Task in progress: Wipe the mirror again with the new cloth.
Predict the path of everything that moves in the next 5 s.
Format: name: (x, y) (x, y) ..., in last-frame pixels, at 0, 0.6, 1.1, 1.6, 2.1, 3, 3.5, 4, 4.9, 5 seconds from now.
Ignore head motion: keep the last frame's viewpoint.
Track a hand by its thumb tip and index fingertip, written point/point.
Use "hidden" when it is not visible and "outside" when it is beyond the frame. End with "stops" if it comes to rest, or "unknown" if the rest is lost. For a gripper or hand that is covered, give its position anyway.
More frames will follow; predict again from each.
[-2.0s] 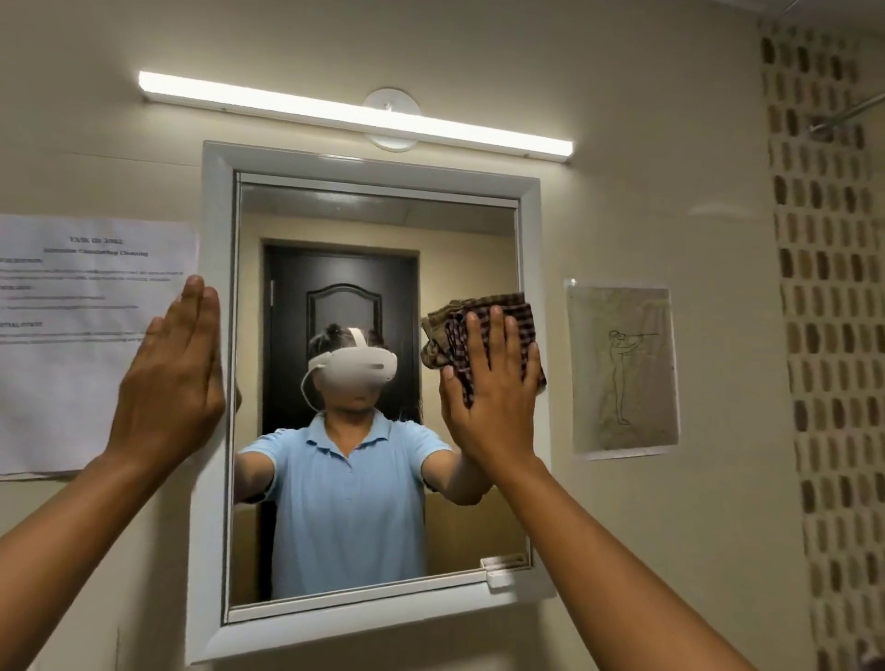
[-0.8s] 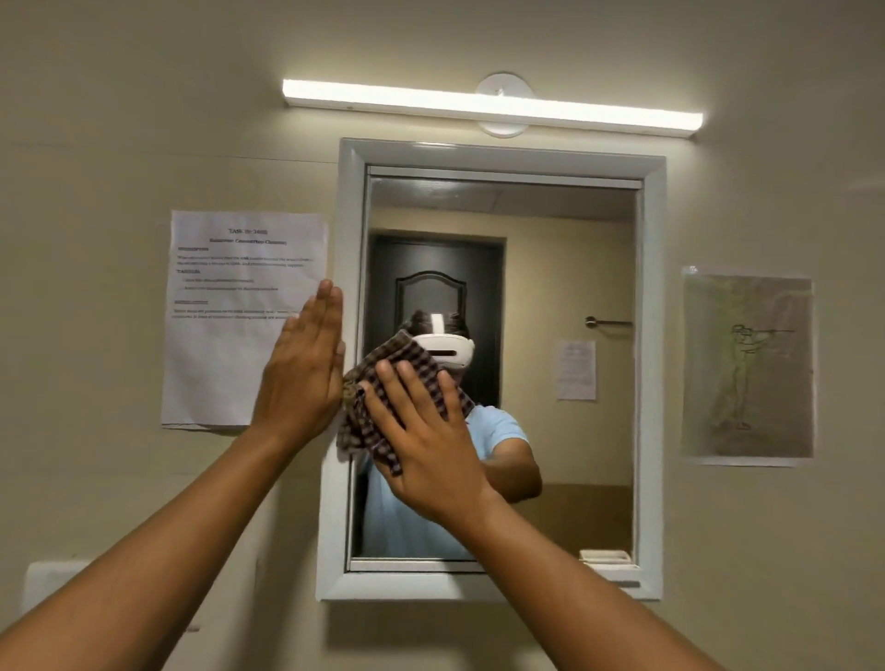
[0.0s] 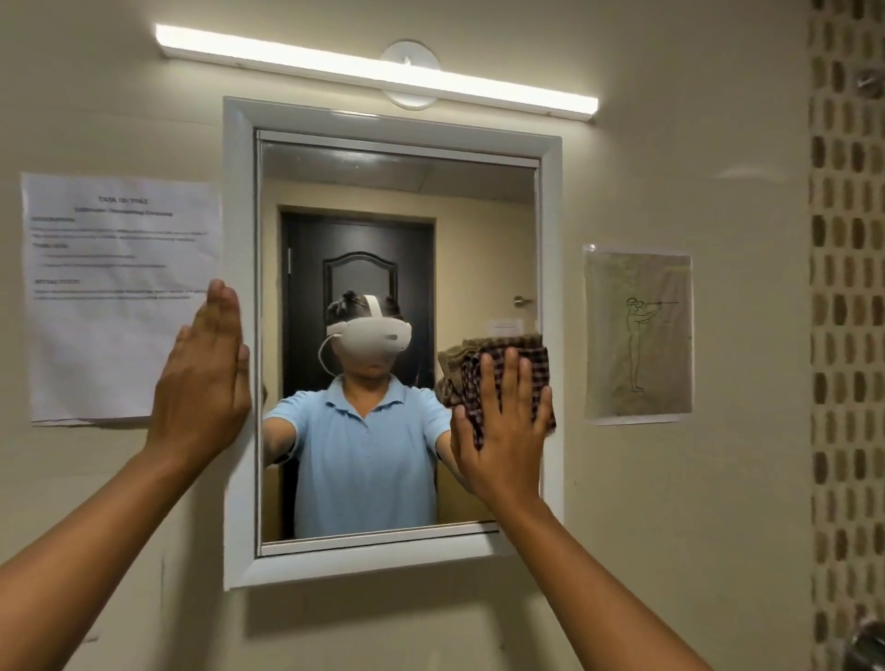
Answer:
purple checkered cloth: (498, 385) (355, 287) (307, 412) (313, 358) (447, 362) (352, 370) (317, 489) (491, 432) (305, 521) (311, 545)
left hand: (243, 348)/(227, 289) (244, 358)/(229, 297) (235, 395)/(226, 331) (235, 410)/(230, 345) (241, 415)/(233, 351) (246, 437)/(231, 367) (242, 483)/(234, 416) (240, 484)/(231, 420) stops
right hand: (464, 407)/(494, 358) (331, 337)/(335, 271) (281, 462)/(275, 398) (282, 409)/(275, 347) (428, 405)/(431, 350) (332, 420)/(325, 358) (300, 542)/(278, 489) (461, 457)/(491, 407) (283, 577)/(275, 510) (314, 595)/(278, 547)

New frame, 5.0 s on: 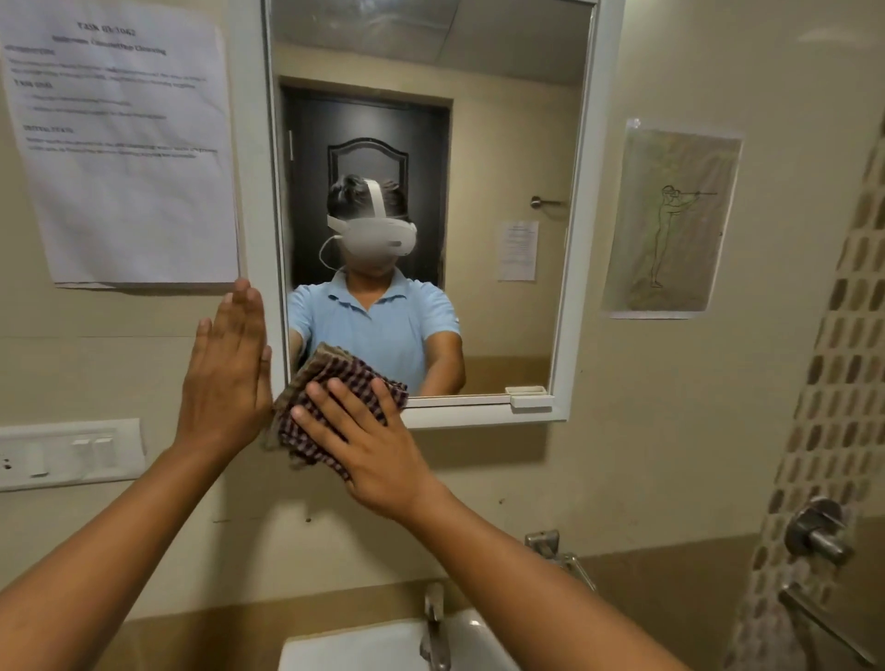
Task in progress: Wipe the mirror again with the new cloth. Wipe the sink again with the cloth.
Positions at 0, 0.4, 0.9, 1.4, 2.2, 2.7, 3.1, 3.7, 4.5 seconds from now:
purple checkered cloth: (336, 405) (450, 405) (325, 433) (347, 580) outside (376, 669) (385, 664) outside (479, 646)
left hand: (266, 350)/(254, 289) (265, 348)/(250, 288) (274, 375)/(247, 313) (315, 572)/(315, 562) outside outside/(392, 635) outside/(405, 642) outside/(328, 643) (512, 658)/(476, 625)
right hand: (340, 446)/(307, 404) (469, 425)/(417, 411) (327, 466)/(297, 457) (364, 574)/(353, 539) outside outside/(488, 659) outside/(503, 643) outside/(505, 646) outside/(565, 647)

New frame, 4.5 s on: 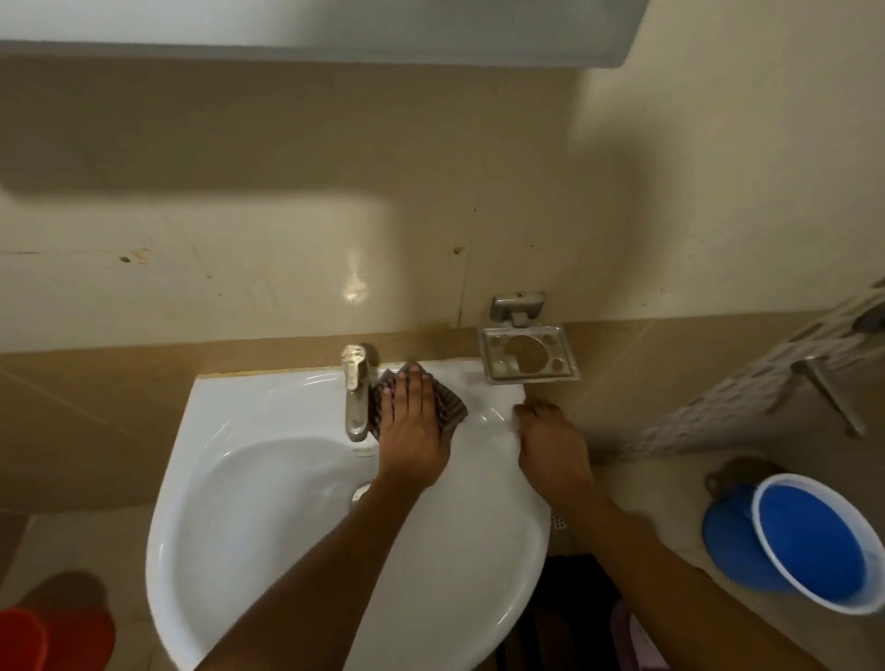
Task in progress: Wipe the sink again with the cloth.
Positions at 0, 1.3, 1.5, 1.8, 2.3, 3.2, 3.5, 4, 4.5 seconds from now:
purple checkered cloth: (418, 401) (537, 532) (504, 622) (446, 643) (426, 664) outside (162, 614) (208, 439) (193, 546)
left hand: (452, 418)/(420, 379) (579, 583)/(576, 514) (533, 660)/(536, 572) (490, 665)/(474, 580) outside/(450, 618) outside/(300, 668) (208, 640)/(179, 569) (240, 487)/(222, 451) (230, 596)/(224, 551)
right hand: (529, 439)/(518, 410) (549, 458)/(534, 450) (546, 501)/(526, 473) (546, 543)/(526, 497) (544, 538)/(525, 495) (513, 558)/(507, 515) (521, 568)/(525, 536) (525, 579)/(517, 515) (408, 591)/(424, 542)

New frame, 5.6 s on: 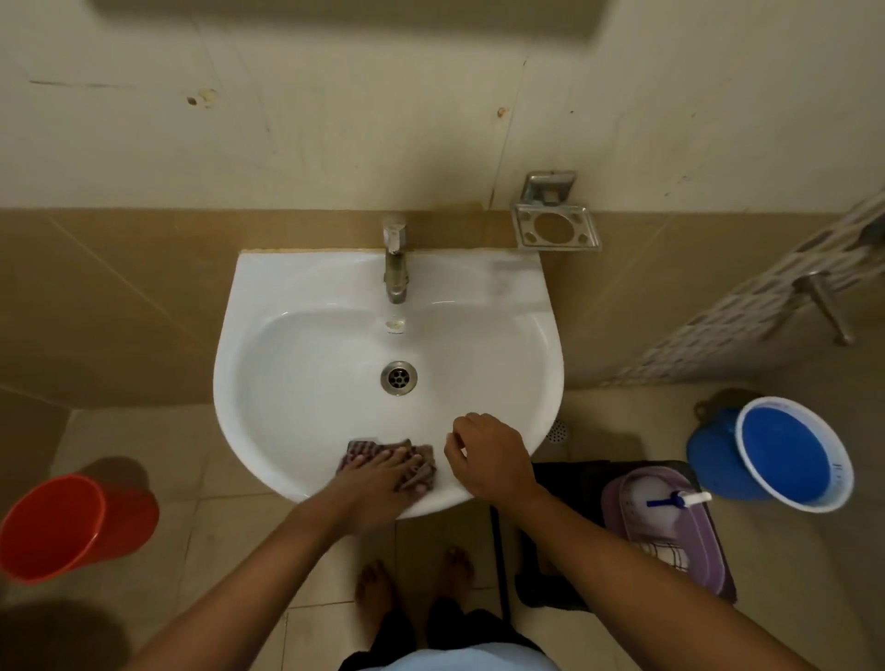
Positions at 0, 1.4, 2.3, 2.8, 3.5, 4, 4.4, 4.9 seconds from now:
purple checkered cloth: (389, 463) (510, 363) (318, 356) (415, 330) (491, 392) (385, 445) (380, 425) (394, 423)
left hand: (434, 487)/(427, 452) (541, 369)/(505, 349) (325, 311)/(309, 341) (406, 298)/(404, 320) (512, 416)/(508, 392) (402, 460)/(402, 447) (355, 382)/(377, 405) (369, 375)/(389, 383)
right hand: (452, 433)/(465, 451) (553, 407)/(540, 386) (549, 408)/(540, 393) (549, 411)/(539, 396) (551, 395)/(536, 386) (507, 416)/(492, 404) (439, 374)/(412, 404) (406, 422)/(409, 392)

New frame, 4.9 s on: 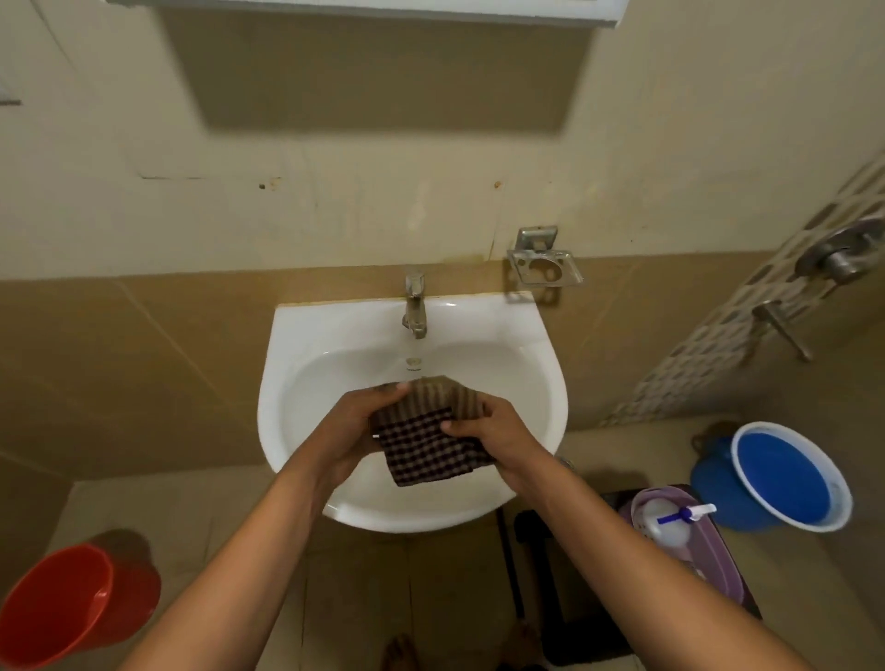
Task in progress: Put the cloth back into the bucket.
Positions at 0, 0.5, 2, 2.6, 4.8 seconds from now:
purple checkered cloth: (430, 430) (585, 427) (853, 529) (743, 568) (702, 579)
left hand: (410, 386)/(423, 397) (584, 391)/(588, 394) (846, 524)/(832, 524) (753, 564)/(758, 564) (680, 575)/(678, 560)
right hand: (440, 429)/(440, 406) (621, 375)/(588, 381) outside/(882, 511) (765, 578)/(759, 567) (700, 587)/(696, 586)

